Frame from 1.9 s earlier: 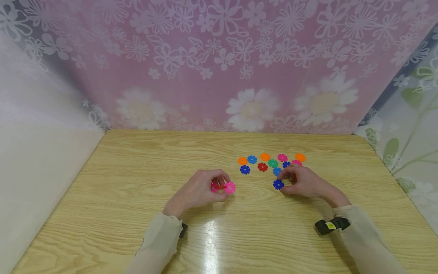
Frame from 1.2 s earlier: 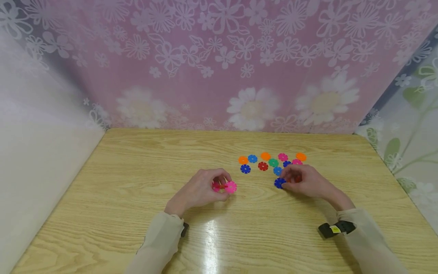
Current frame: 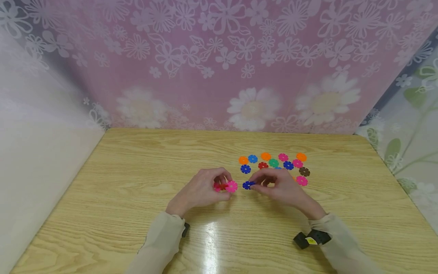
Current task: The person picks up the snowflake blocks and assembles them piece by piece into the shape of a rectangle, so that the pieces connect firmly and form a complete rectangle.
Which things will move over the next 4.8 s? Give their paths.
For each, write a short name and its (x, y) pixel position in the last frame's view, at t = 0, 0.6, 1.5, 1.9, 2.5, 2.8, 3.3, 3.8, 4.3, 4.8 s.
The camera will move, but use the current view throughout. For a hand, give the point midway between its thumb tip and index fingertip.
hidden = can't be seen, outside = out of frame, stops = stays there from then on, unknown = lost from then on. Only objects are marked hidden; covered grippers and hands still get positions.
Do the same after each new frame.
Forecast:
multicolored snowflake block chain: (222, 187) (221, 187) (222, 183) (223, 183) (221, 181) (220, 182) (223, 180) (222, 195) (229, 199) (228, 198)
dark blue snowflake block: (248, 185) (242, 186) (241, 179) (241, 179) (239, 178) (238, 179) (238, 171) (236, 175) (229, 173) (229, 172)
left hand: (236, 188) (236, 189) (236, 183) (238, 183) (237, 182) (236, 183) (237, 179) (237, 176) (231, 174) (231, 172)
right hand: (256, 186) (249, 186) (250, 180) (251, 180) (248, 179) (246, 179) (247, 174) (245, 175) (252, 168) (252, 170)

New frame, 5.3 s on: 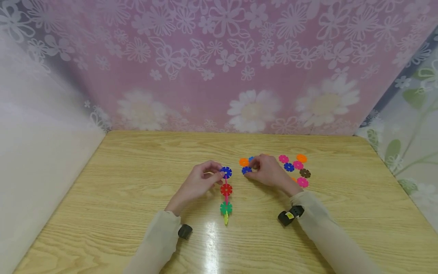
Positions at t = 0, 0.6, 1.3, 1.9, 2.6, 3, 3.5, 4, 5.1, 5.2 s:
dark blue snowflake block: (246, 170) (246, 171) (242, 174) (239, 175) (239, 173) (240, 175) (238, 174) (237, 173) (232, 170) (233, 170)
right hand: (252, 172) (253, 172) (249, 176) (247, 175) (246, 175) (244, 176) (242, 176) (244, 175) (267, 172) (269, 171)

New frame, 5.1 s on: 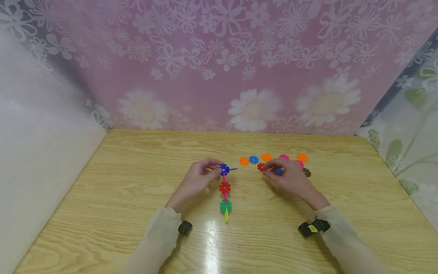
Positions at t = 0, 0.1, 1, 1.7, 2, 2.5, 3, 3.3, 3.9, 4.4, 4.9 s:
multicolored snowflake block chain: (225, 196) (225, 196) (228, 204) (226, 201) (226, 201) (227, 203) (226, 202) (233, 204) (245, 213) (250, 211) (250, 214)
dark blue snowflake block: (224, 170) (224, 170) (225, 175) (224, 172) (225, 172) (226, 174) (223, 173) (224, 175) (225, 196) (226, 201) (226, 205)
dark blue snowflake block: (233, 169) (233, 169) (235, 176) (234, 173) (234, 174) (234, 175) (231, 174) (231, 174) (229, 189) (228, 193) (229, 196)
red snowflake block: (262, 167) (262, 167) (264, 169) (246, 170) (244, 172) (242, 173) (239, 172) (239, 171) (234, 182) (230, 184) (232, 188)
left hand: (227, 168) (227, 168) (232, 176) (234, 174) (235, 175) (236, 177) (233, 175) (234, 177) (234, 181) (231, 185) (232, 186)
right hand: (268, 171) (269, 170) (268, 169) (254, 170) (251, 171) (248, 172) (248, 172) (248, 170) (242, 177) (254, 164) (249, 162)

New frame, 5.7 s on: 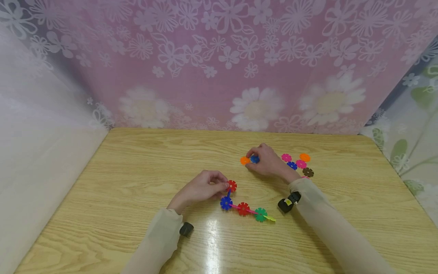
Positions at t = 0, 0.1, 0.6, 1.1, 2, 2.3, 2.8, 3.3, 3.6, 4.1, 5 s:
multicolored snowflake block chain: (250, 212) (251, 212) (251, 212) (252, 212) (252, 212) (252, 212) (253, 212) (252, 212) (252, 211) (253, 210) (221, 207)
dark blue snowflake block: (227, 203) (227, 203) (227, 203) (228, 202) (228, 202) (228, 202) (229, 202) (228, 202) (227, 201) (229, 200) (217, 179)
red snowflake block: (232, 186) (232, 186) (232, 185) (234, 185) (235, 185) (235, 185) (235, 185) (235, 185) (235, 185) (234, 184) (229, 174)
orange snowflake block: (245, 161) (245, 161) (244, 165) (242, 172) (239, 175) (237, 175) (237, 176) (237, 175) (236, 175) (234, 175) (238, 176)
left hand: (233, 185) (233, 185) (233, 185) (235, 184) (236, 184) (236, 184) (235, 185) (235, 184) (235, 184) (235, 182) (238, 175)
right hand: (251, 162) (251, 162) (251, 165) (250, 172) (244, 172) (242, 172) (243, 172) (243, 172) (243, 173) (240, 173) (246, 176)

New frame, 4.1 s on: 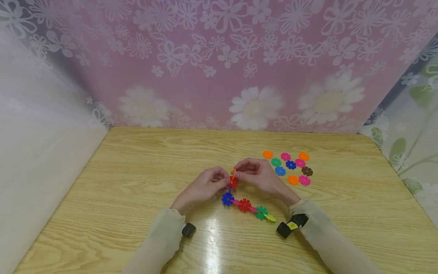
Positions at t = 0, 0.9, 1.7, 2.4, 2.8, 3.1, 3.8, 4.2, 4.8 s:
multicolored snowflake block chain: (252, 209) (220, 206) (219, 209) stops
dark blue snowflake block: (228, 199) (217, 178) hidden hidden hidden hidden hidden hidden hidden
red snowflake block: (233, 183) (228, 173) hidden hidden hidden hidden hidden hidden hidden
light blue snowflake block: (250, 161) (250, 161) (250, 161) (250, 161) (250, 162) (250, 162) (254, 165) (257, 167) (252, 171)
right hand: (239, 172) (245, 175) (265, 168) (255, 163) (255, 163) (254, 163) (258, 165) (261, 164) (257, 169)

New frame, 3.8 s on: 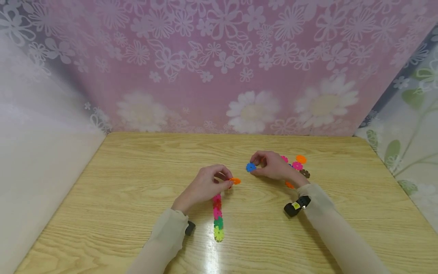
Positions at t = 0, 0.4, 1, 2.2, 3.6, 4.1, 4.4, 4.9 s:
light blue snowflake block: (251, 167) (253, 169) (248, 174) (244, 175) (241, 176) (240, 179) stops
right hand: (255, 168) (258, 167) (254, 172) (251, 174) (247, 174) (247, 178) stops

